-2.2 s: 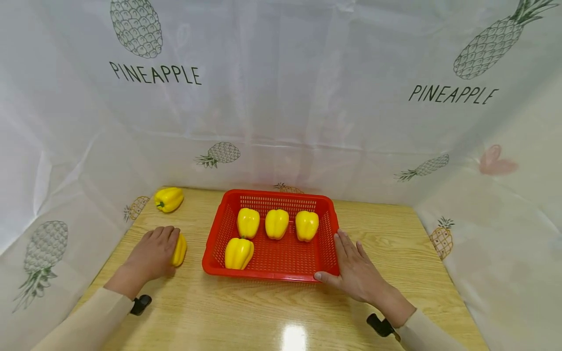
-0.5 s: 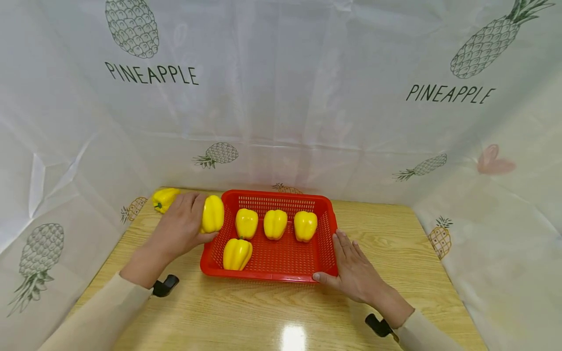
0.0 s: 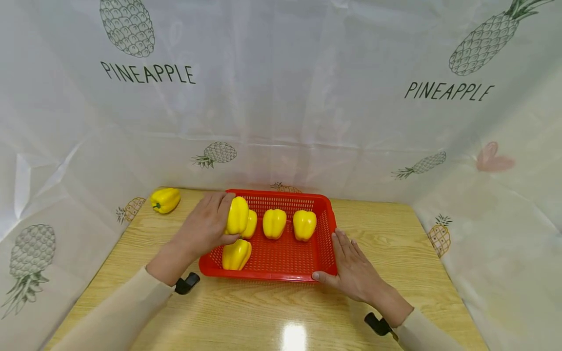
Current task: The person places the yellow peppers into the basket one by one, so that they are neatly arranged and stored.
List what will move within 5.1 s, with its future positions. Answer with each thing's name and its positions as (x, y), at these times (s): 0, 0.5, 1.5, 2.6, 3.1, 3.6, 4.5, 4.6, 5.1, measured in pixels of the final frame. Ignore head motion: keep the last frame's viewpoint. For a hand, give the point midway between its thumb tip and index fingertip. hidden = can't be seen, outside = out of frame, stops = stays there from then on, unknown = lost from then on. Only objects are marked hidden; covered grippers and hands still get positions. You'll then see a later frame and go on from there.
yellow bell pepper: (236, 215) (257, 231) (272, 254) stops
left hand: (235, 219) (260, 234) (277, 257) (283, 257) (281, 256) (281, 251) (179, 192) (171, 190) (164, 186)

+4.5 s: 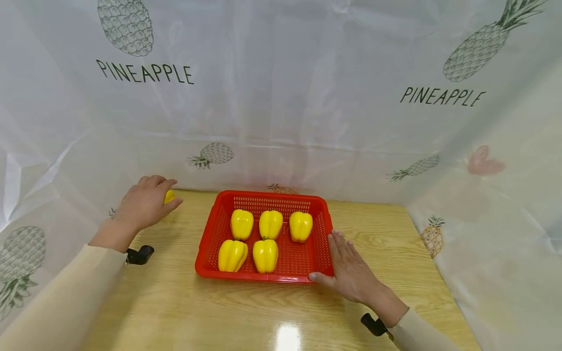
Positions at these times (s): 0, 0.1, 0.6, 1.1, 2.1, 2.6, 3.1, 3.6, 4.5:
yellow bell pepper: (168, 198) (168, 198) (163, 201) (166, 198) (170, 202) (170, 205) (175, 215) (178, 240) (177, 245)
left hand: (176, 193) (167, 191) (159, 187) (159, 197) (163, 203) (166, 206) (170, 219) (171, 240) (172, 247)

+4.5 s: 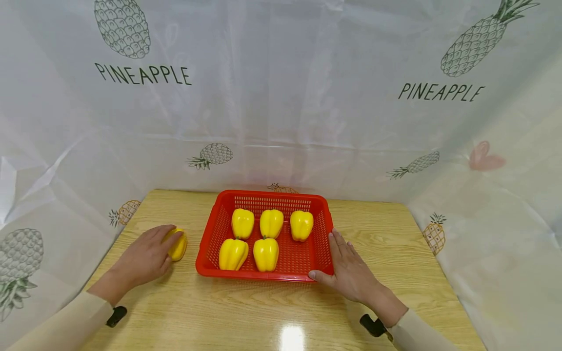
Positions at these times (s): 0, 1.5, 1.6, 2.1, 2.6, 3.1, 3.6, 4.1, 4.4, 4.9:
yellow bell pepper: (176, 245) (179, 224) (181, 222) (195, 210) (238, 211) (277, 228) (298, 243) (303, 252) stops
left hand: (173, 246) (173, 227) (174, 224) (189, 213) (235, 215) (276, 230) (298, 248) (303, 257) (304, 258) (309, 257)

